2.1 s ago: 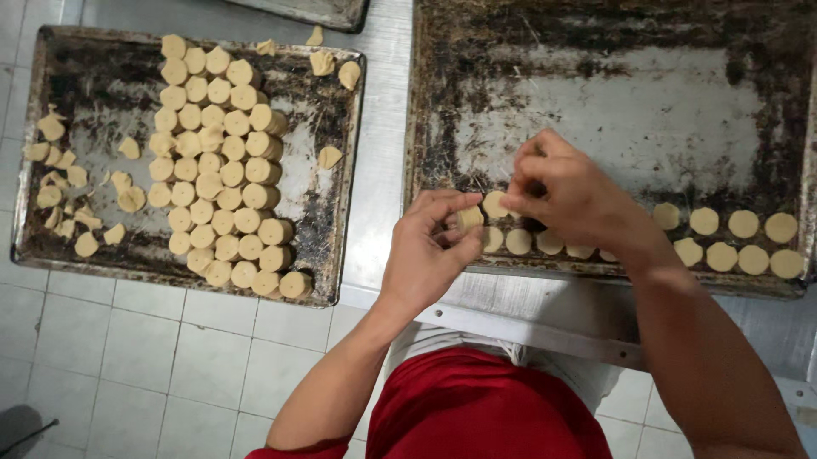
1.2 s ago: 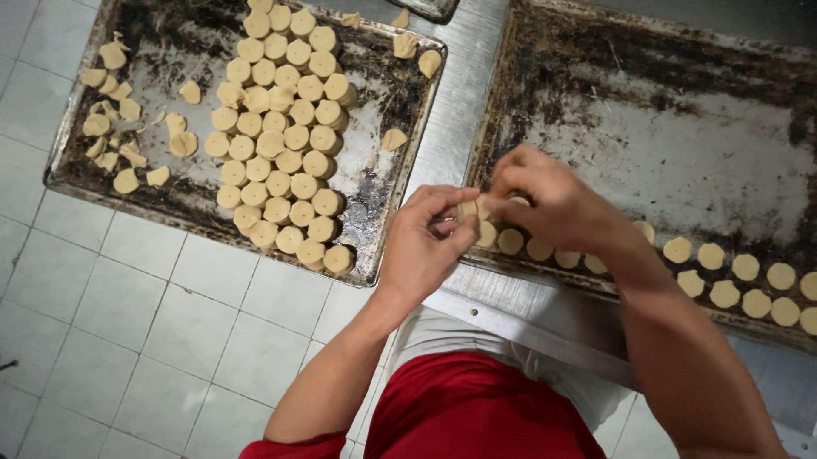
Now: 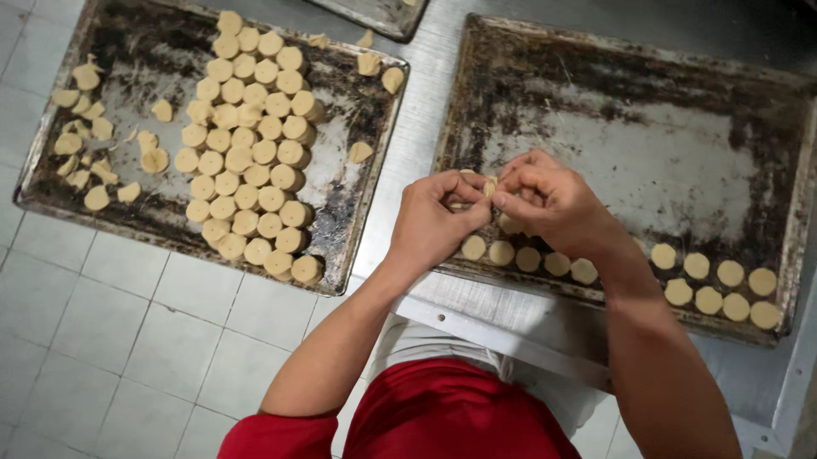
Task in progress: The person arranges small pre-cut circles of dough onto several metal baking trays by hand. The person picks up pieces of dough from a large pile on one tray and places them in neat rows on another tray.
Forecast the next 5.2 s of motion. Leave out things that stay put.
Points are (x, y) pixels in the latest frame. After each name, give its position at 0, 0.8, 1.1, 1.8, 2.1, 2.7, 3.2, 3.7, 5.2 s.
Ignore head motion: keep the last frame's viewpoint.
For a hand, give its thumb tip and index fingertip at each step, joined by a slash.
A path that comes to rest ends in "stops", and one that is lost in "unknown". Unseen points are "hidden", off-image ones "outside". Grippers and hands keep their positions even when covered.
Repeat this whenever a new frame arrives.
short stack of dough circles: (485, 190) (563, 202) (573, 201) hidden hidden hidden hidden hidden hidden
stack of dough circles: (306, 269) (306, 269) (306, 269) hidden hidden (357, 187) (574, 198) (600, 214) (690, 228)
dough circle: (492, 189) (470, 182) stops
dough circle: hidden (580, 210) (603, 213) hidden hidden hidden hidden hidden hidden
left hand: (484, 206)/(479, 206) (559, 217)/(557, 214) (575, 229)/(574, 220) (348, 239)/(344, 237) (316, 242)/(313, 235) (377, 202)/(368, 170) (615, 222)/(623, 191) (652, 238)/(655, 215) (751, 260)/(761, 240)
right hand: (502, 200)/(513, 202) (587, 206)/(594, 206) (611, 213)/(618, 216) (536, 158)/(555, 102) (552, 165)/(567, 123) (419, 166)/(412, 148) (637, 221)/(632, 222) (675, 236)/(673, 234) (770, 261)/(770, 260)

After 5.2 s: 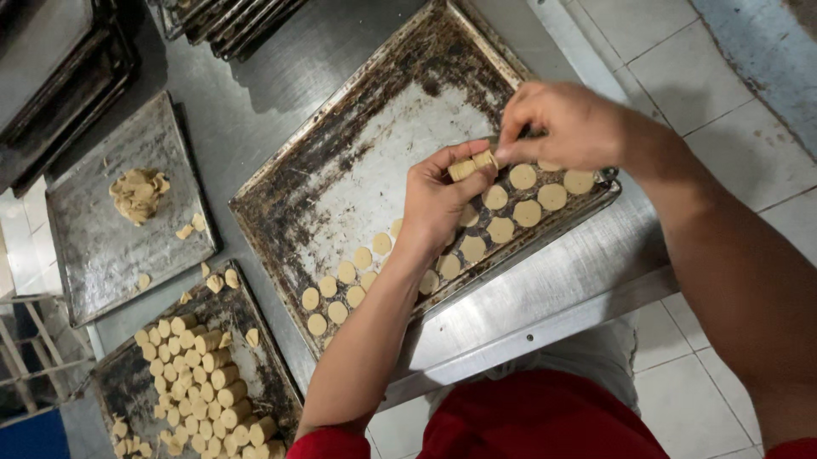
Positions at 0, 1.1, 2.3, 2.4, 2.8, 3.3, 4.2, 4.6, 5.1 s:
stack of dough circles: (471, 166) (439, 148) (419, 176) (418, 176) (418, 174) (408, 183) (378, 204) (357, 225) (331, 226)
dough circle: hidden hidden hidden hidden hidden hidden (395, 197) (379, 204) hidden
left hand: (491, 171)/(489, 146) (456, 149)/(454, 129) (437, 169)/(443, 166) (437, 167)/(443, 162) (439, 177)/(428, 147) (426, 184)/(418, 183) (391, 212)/(388, 216) (369, 223)/(363, 224) (337, 241)/(322, 219)
right hand: (502, 158)/(512, 150) (467, 140)/(476, 133) (445, 153)/(453, 149) (447, 156)/(458, 150) (459, 155)/(480, 137) (442, 161)/(457, 148) (395, 196)/(407, 181) (380, 203)/(395, 192) (364, 197)/(372, 185)

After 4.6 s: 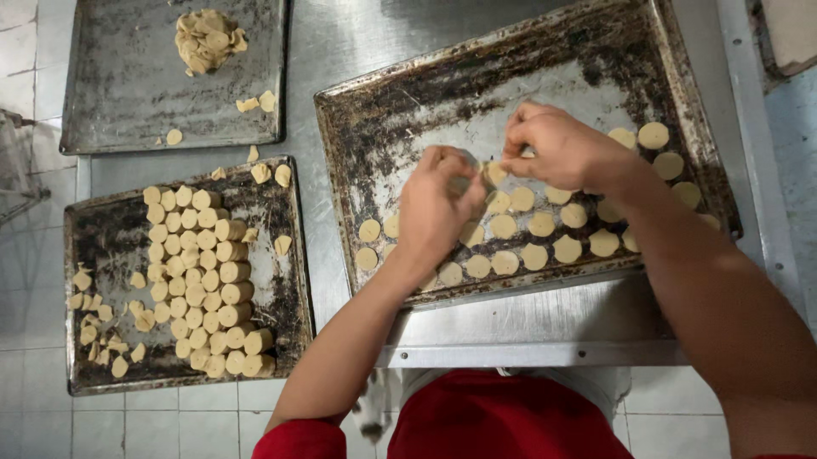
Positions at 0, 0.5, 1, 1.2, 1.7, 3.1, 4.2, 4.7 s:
stack of dough circles: (470, 182) (442, 171) (415, 160) (412, 169) (385, 178) (353, 190) (308, 188) (312, 166)
left hand: (485, 186)/(477, 184) (452, 189)/(445, 160) (427, 171)/(420, 147) (422, 179)/(417, 154) (396, 187)/(391, 165) (365, 200)/(354, 183) (316, 198)/(309, 176) (318, 176)/(312, 152)
right hand: (500, 171)/(517, 165) (490, 157)/(498, 149) (435, 164)/(444, 164) (426, 172)/(434, 174) (399, 183)/(410, 180) (380, 182)/(396, 174) (328, 190)/(342, 183) (332, 164)/(349, 162)

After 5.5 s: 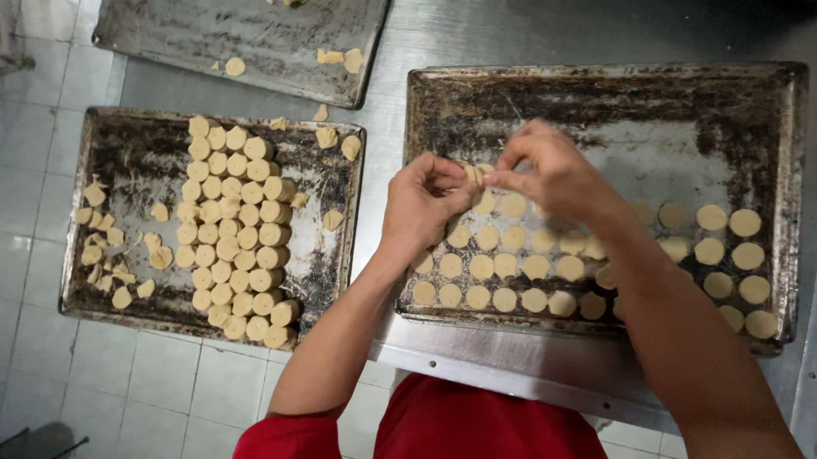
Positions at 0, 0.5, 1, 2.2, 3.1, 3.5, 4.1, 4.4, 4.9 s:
stack of dough circles: (471, 173) (521, 176) hidden hidden hidden hidden hidden hidden hidden
stack of dough circles: (280, 189) (280, 189) (280, 189) hidden (592, 165) (596, 181) (588, 175) (637, 178) (667, 172)
dough circle: (483, 172) (538, 179) hidden hidden hidden hidden hidden hidden hidden
left hand: (476, 188)/(462, 178) (526, 193)/(518, 189) (581, 196)/(584, 187) (298, 183)/(301, 179) (629, 186)/(630, 159) (641, 198)/(646, 182) (621, 178)/(617, 176) (682, 193)/(674, 183) (713, 195)/(718, 167)
right hand: (489, 182)/(503, 178) (544, 182)/(553, 184) (598, 187)/(602, 189) (623, 155)/(650, 157) (651, 184)/(655, 189) (662, 187)/(659, 193) (657, 189)/(673, 189) (693, 184)/(708, 185) (730, 195)/(727, 193)

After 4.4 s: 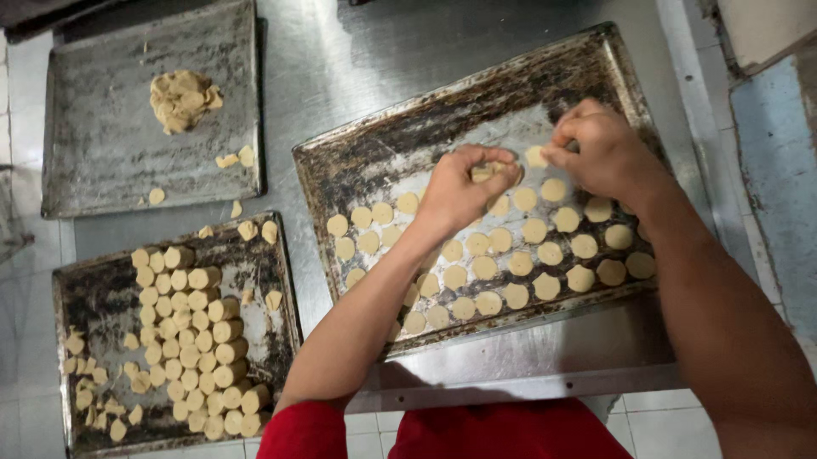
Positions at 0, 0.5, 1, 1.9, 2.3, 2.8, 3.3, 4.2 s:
stack of dough circles: (492, 171) (527, 152) (550, 141) (527, 155) (567, 142) (583, 137) (596, 125) (538, 121)
dough circle: hidden hidden hidden hidden hidden hidden (606, 126) (572, 118)
left hand: (515, 174)/(512, 166) (547, 165)/(545, 139) (569, 150)/(567, 128) (539, 149)/(541, 145) (584, 144)/(582, 141) (598, 150)/(595, 123) (611, 138)/(608, 115) (558, 128)/(556, 108)
right hand: (537, 159)/(553, 155) (557, 161)/(558, 159) (583, 143)/(591, 132) (572, 141)/(572, 130) (598, 138)/(606, 134) (609, 144)/(615, 133) (619, 137)/(631, 132) (568, 122)/(588, 115)

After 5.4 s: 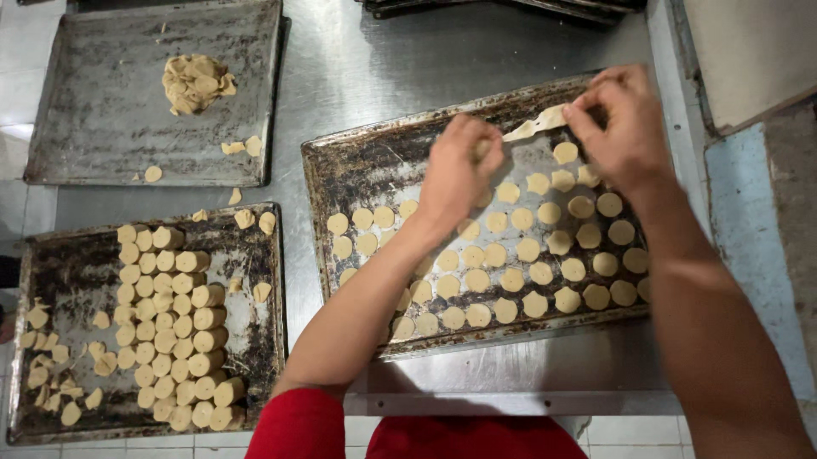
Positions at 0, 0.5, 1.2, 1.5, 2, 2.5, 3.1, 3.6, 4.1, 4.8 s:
stack of dough circles: (483, 150) (406, 208) (268, 231) (273, 221) (297, 207) (324, 208) (330, 203) (371, 194) (402, 180) (444, 171)
torn dough piece: (541, 122) (451, 142) hidden hidden hidden hidden hidden hidden hidden hidden
dough circle: hidden hidden (280, 213) (304, 203) (341, 194) hidden hidden hidden hidden hidden
left hand: (499, 144)/(498, 142) (430, 222)/(431, 188) (280, 228)/(276, 229) (286, 218)/(287, 222) (307, 206)/(305, 209) (333, 204)/(334, 205) (346, 208)/(342, 207) (390, 204)/(385, 185) (413, 194)/(409, 165) (452, 186)/(447, 166)
right hand: (567, 111)/(579, 114) (455, 131)/(458, 137) (292, 216)/(298, 212) (311, 202)/(323, 198) (344, 194)/(357, 190) (354, 191)/(364, 192) (361, 192)/(380, 194) (405, 178)/(421, 180) (416, 184)/(421, 184) (467, 179)/(475, 183)

